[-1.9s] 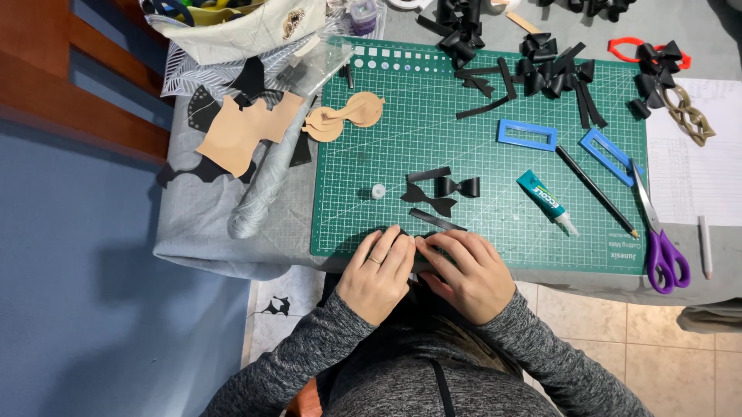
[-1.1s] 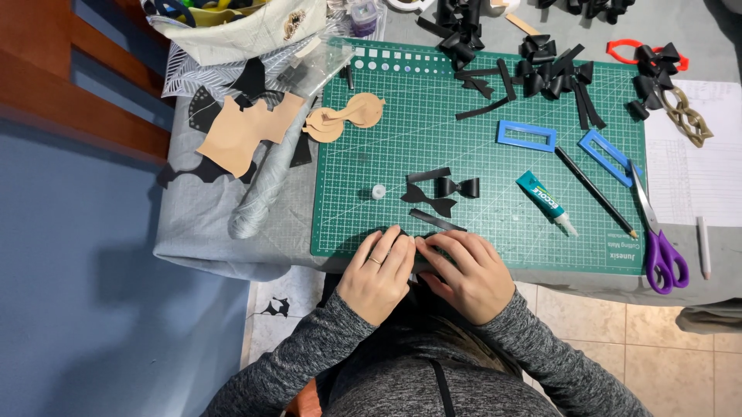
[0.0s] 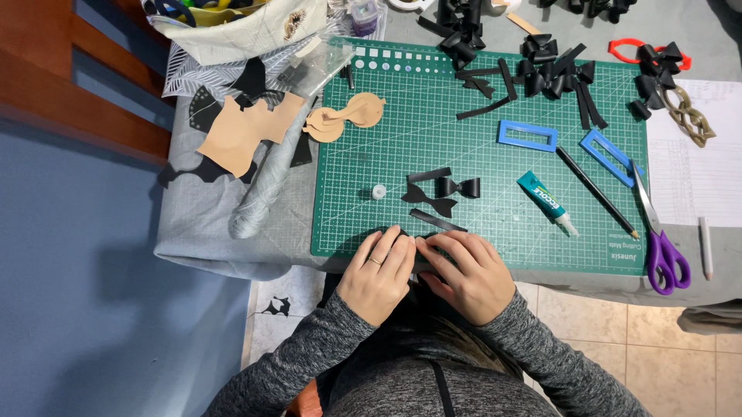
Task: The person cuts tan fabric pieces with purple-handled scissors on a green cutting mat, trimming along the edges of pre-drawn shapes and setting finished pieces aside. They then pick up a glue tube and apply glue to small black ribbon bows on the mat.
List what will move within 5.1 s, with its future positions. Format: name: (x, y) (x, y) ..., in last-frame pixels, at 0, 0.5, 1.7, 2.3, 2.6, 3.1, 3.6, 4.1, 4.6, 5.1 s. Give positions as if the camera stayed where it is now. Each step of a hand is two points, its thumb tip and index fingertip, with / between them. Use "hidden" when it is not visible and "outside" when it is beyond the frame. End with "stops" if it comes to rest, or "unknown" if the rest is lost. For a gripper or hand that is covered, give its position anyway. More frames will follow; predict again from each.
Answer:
small black bow piece: (412, 241) (412, 242) (412, 241) (412, 242) (412, 242) (412, 241) (411, 241) (411, 242) (416, 249) (426, 273)
left hand: (402, 262)/(412, 237) (403, 263)/(413, 236) (402, 263)/(414, 236) (403, 265)/(414, 236) (403, 265)/(413, 236) (402, 264)/(414, 237) (403, 264)/(413, 236) (388, 254)/(403, 232) (411, 257)/(408, 234) (422, 272)/(424, 257)
right hand: (421, 264)/(420, 245) (421, 265)/(420, 246) (421, 265)/(420, 246) (421, 266)/(420, 246) (421, 265)/(420, 246) (421, 266)/(421, 246) (422, 264)/(420, 245) (425, 263)/(422, 240) (428, 260)/(428, 242) (429, 285)/(432, 265)

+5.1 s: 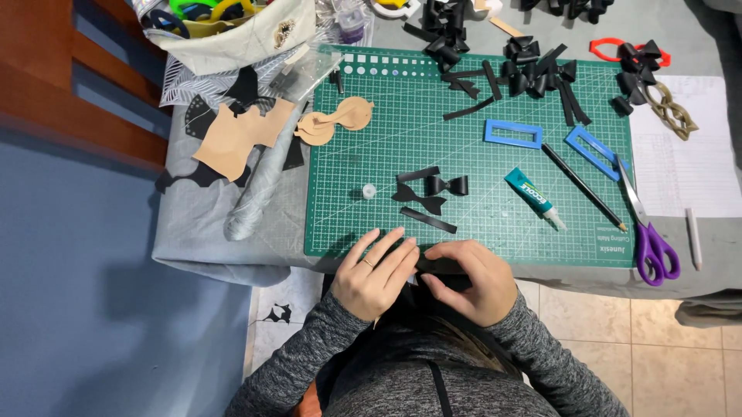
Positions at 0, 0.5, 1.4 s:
small black bow piece: (424, 261) (428, 270) (593, 28)
left hand: (420, 259)/(422, 245) (425, 264)/(422, 261) (395, 296)/(390, 272)
right hand: (428, 273)/(430, 254) (438, 274)/(431, 265) (600, 27)/(620, 20)

